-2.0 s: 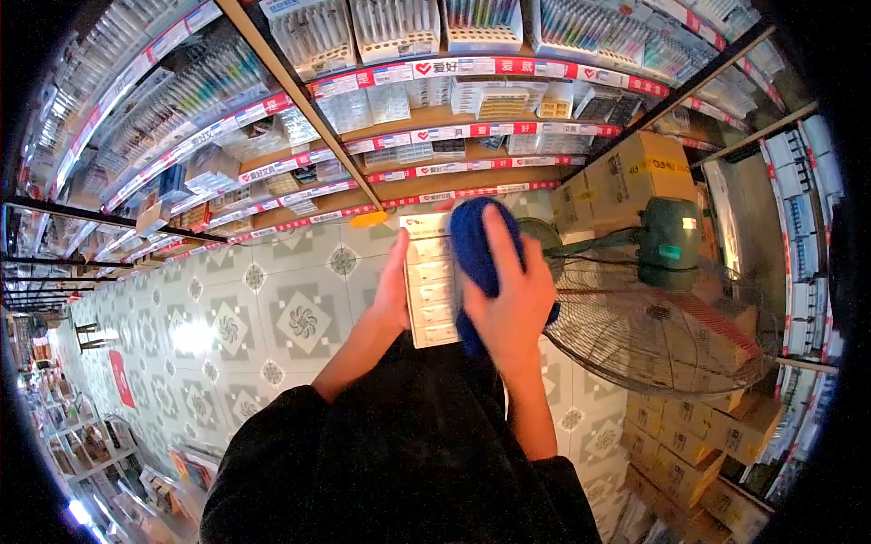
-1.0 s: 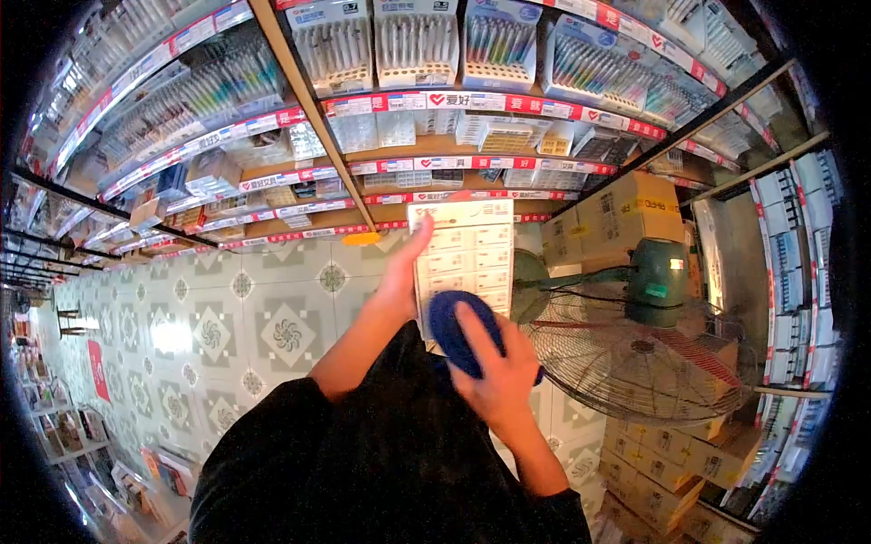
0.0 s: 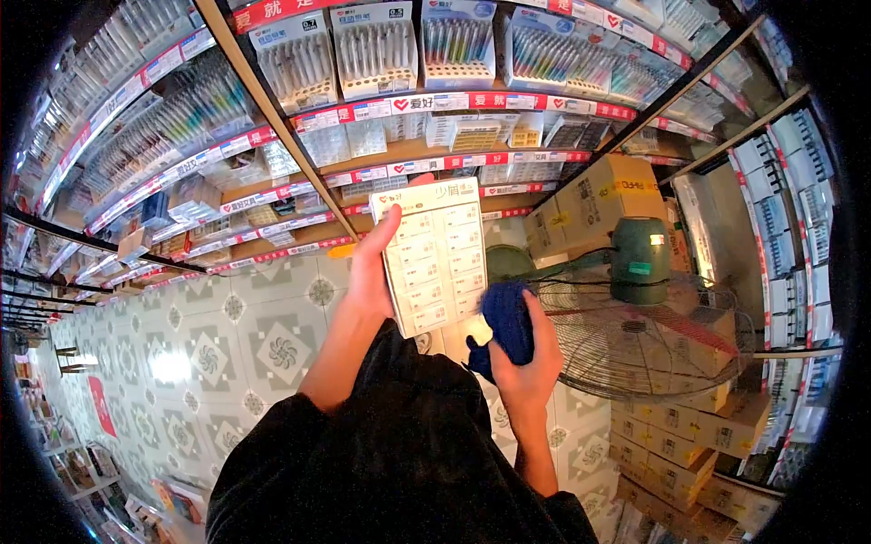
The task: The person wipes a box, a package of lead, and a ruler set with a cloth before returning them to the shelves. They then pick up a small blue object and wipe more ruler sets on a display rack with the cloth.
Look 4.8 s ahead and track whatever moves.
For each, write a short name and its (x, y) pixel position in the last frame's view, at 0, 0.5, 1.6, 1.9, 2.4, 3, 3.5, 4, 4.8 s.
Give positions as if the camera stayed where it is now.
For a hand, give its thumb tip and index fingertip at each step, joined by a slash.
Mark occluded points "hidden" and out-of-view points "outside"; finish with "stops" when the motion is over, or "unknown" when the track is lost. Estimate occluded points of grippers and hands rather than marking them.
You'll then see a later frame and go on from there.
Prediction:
blue cloth: (504, 326) (465, 378) (432, 370) (439, 360) (454, 301) (470, 268) (383, 343) (473, 368) (452, 396)
flat white stationery box: (431, 256) (457, 279) (438, 264) (454, 258) (404, 272) (414, 308) (397, 269) (355, 256) (374, 134)
left hand: (390, 204)/(433, 184) (418, 221)/(455, 205) (383, 297)/(396, 296) (405, 282)/(386, 236) (343, 264)/(404, 244) (367, 303)/(420, 290) (353, 254)/(425, 255) (340, 254)/(373, 246) (394, 143)/(351, 131)
right hand: (496, 341)/(526, 296) (501, 336)/(482, 306) (450, 328)/(445, 295) (444, 318)/(474, 276) (436, 307)/(454, 252) (460, 281)/(469, 222) (383, 363)/(371, 319) (469, 352)/(488, 331) (452, 380)/(470, 374)

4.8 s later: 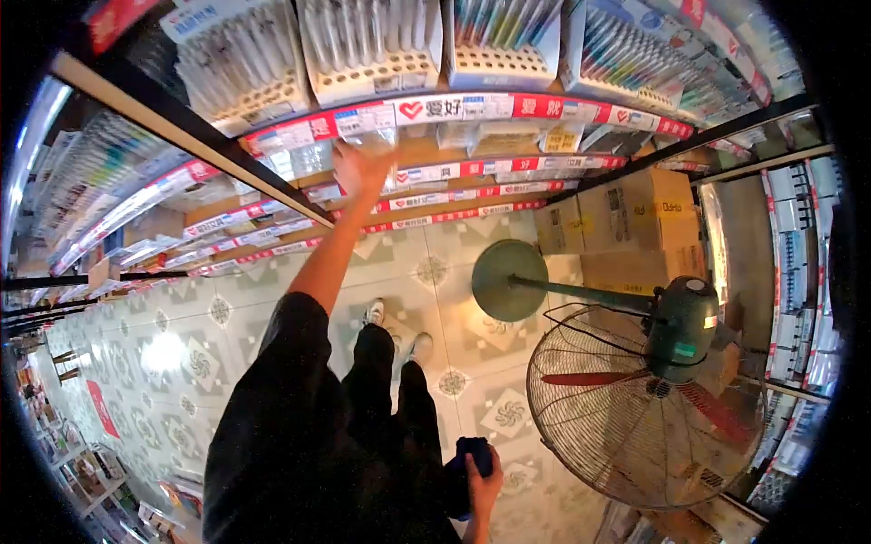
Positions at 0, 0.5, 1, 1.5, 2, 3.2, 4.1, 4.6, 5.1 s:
blue cloth: (468, 471) (464, 462) (474, 449) (470, 405) (428, 421) (284, 181) (252, 185) (240, 189) (252, 192)
left hand: (397, 152)/(335, 135) (393, 138)/(333, 141) (391, 208)/(353, 196) (298, 432)/(298, 431) (271, 406)/(272, 401) (279, 231)/(252, 219) (288, 231)/(266, 206) (244, 196)/(256, 193) (249, 192)/(244, 205)
right hand: (468, 457)/(487, 445) (462, 448)/(481, 437) (471, 432)/(486, 420) (461, 386)/(477, 361) (431, 397)/(453, 375) (299, 185)/(270, 170) (260, 167)/(234, 185) (254, 186)/(222, 189) (322, 285)/(320, 280)

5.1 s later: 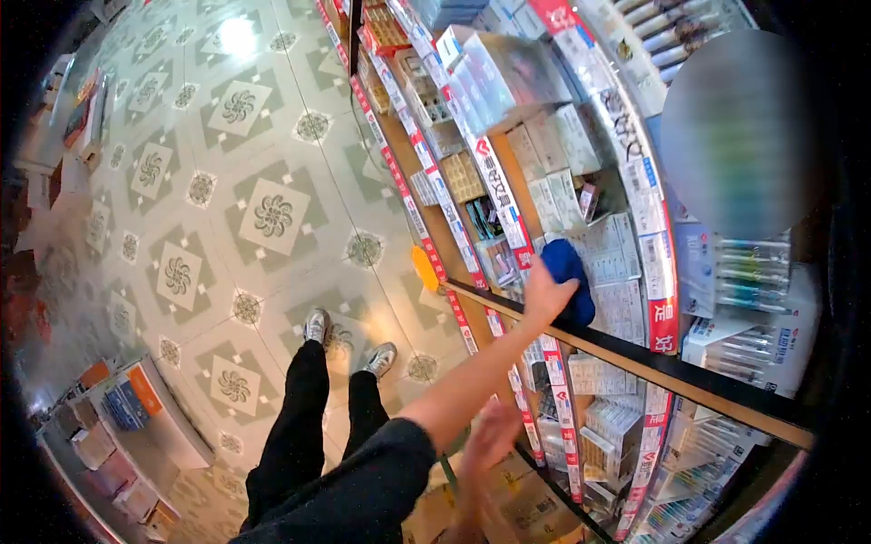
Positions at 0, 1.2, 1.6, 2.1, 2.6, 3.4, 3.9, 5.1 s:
blue cloth: (568, 279) (190, 292) (214, 155) (202, 17) (138, 17) outside (274, 3) (207, 8)
left hand: (569, 279)/(542, 256) (183, 262)/(194, 228) (193, 87)/(219, 80) (124, 103)/(140, 99) (136, 11)/(147, 11) (115, 36)/(123, 44) outside outside
right hand: (490, 416)/(492, 409) (201, 232)/(170, 227) (247, 132)/(225, 138) outside outside outside (320, 5)/outside outside

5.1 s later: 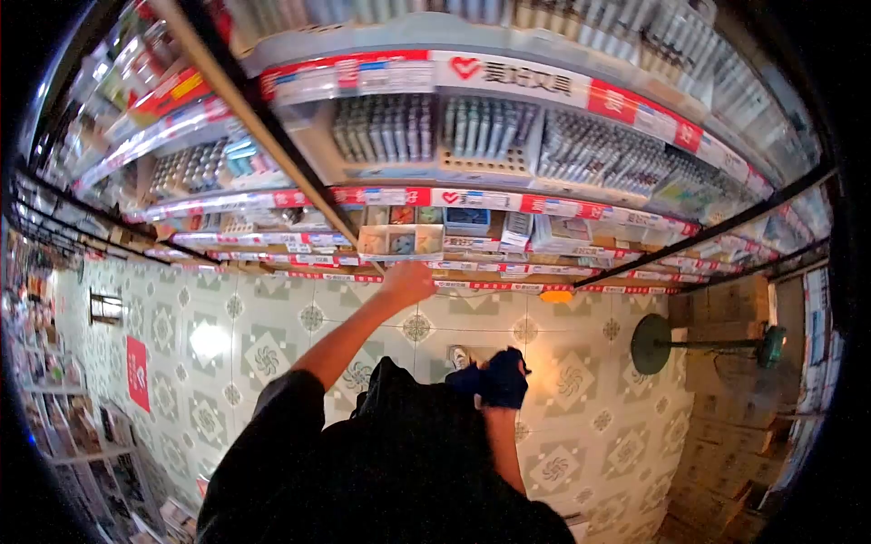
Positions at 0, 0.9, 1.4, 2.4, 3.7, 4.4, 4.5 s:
blue cloth: (495, 379) (564, 408) (540, 371) (518, 364) (511, 370) (555, 407) (559, 408)
small blue rectangular object: hidden hidden (466, 323) (382, 409) (458, 347) (440, 219) hidden
left hand: (432, 286)/(425, 282) (461, 227)/(457, 212) (470, 338)/(463, 318) (353, 410)/(358, 384) (453, 347)/(451, 341) (452, 220)/(445, 215) (451, 208)/(446, 202)
right hand: (483, 368)/(493, 365) (551, 404)/(556, 402) (531, 365)/(532, 367) (537, 343)/(517, 343) (509, 360)/(503, 363) (540, 412)/(545, 405) (546, 410)/(551, 405)

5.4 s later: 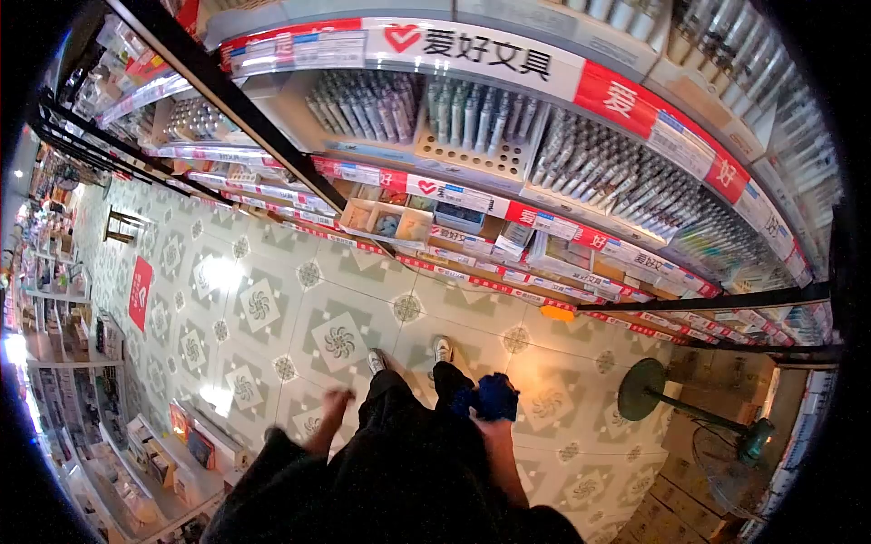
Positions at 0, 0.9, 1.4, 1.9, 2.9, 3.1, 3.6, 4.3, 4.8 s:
blue cloth: (490, 397) (285, 378) (239, 345) (182, 280) (171, 267) (136, 263) (129, 249) (120, 208) (133, 195)
left hand: (346, 390)/(352, 393) (261, 402)/(263, 403) (237, 375)/(240, 372) (188, 352)/(194, 352) (141, 274)/(141, 279) (131, 278)/(132, 282) (124, 288)/(125, 292) (112, 249)/(111, 252) (120, 222)/(119, 225)
right hand: (480, 398)/(479, 394) (288, 354)/(287, 366) (241, 321)/(240, 332) (182, 265)/(182, 273) (173, 257)/(171, 262) (139, 250)/(137, 254) (133, 235)/(129, 241) (124, 197)/(121, 201) (138, 184)/(134, 188)

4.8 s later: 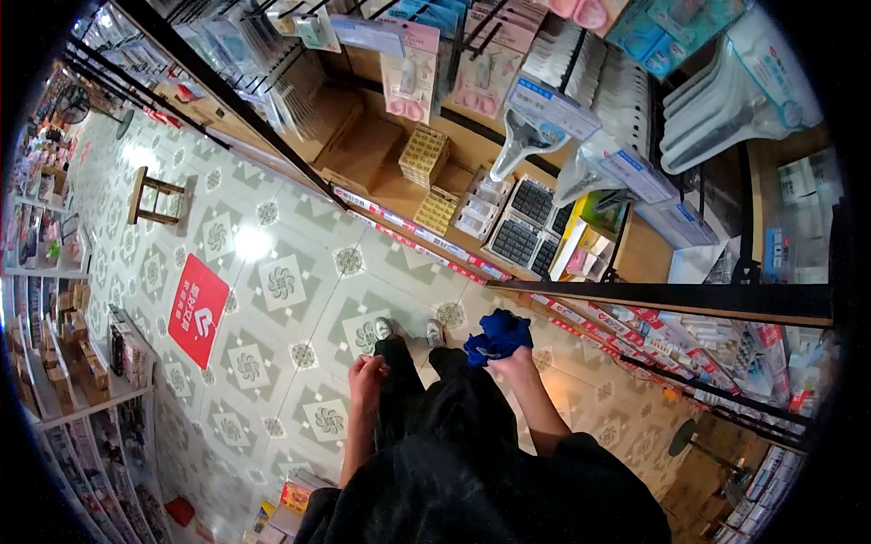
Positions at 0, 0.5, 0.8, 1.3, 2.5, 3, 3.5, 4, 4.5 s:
blue cloth: (498, 337) (428, 328) (438, 333) (480, 258) (528, 208) (532, 208) (526, 195) (553, 209) (542, 225)
left hand: (377, 357)/(375, 364) (313, 283)/(311, 288) (313, 276)/(309, 281) (434, 271)/(434, 270) (496, 241)/(497, 225) stops
right hand: (509, 311)/(508, 324) (442, 306)/(434, 312) (447, 312)/(438, 311) (481, 269)/(481, 235) (526, 207)/(537, 193) (534, 201)/(549, 189) (527, 194)/(538, 178) (551, 209)/(565, 192) (546, 224)/(560, 209)

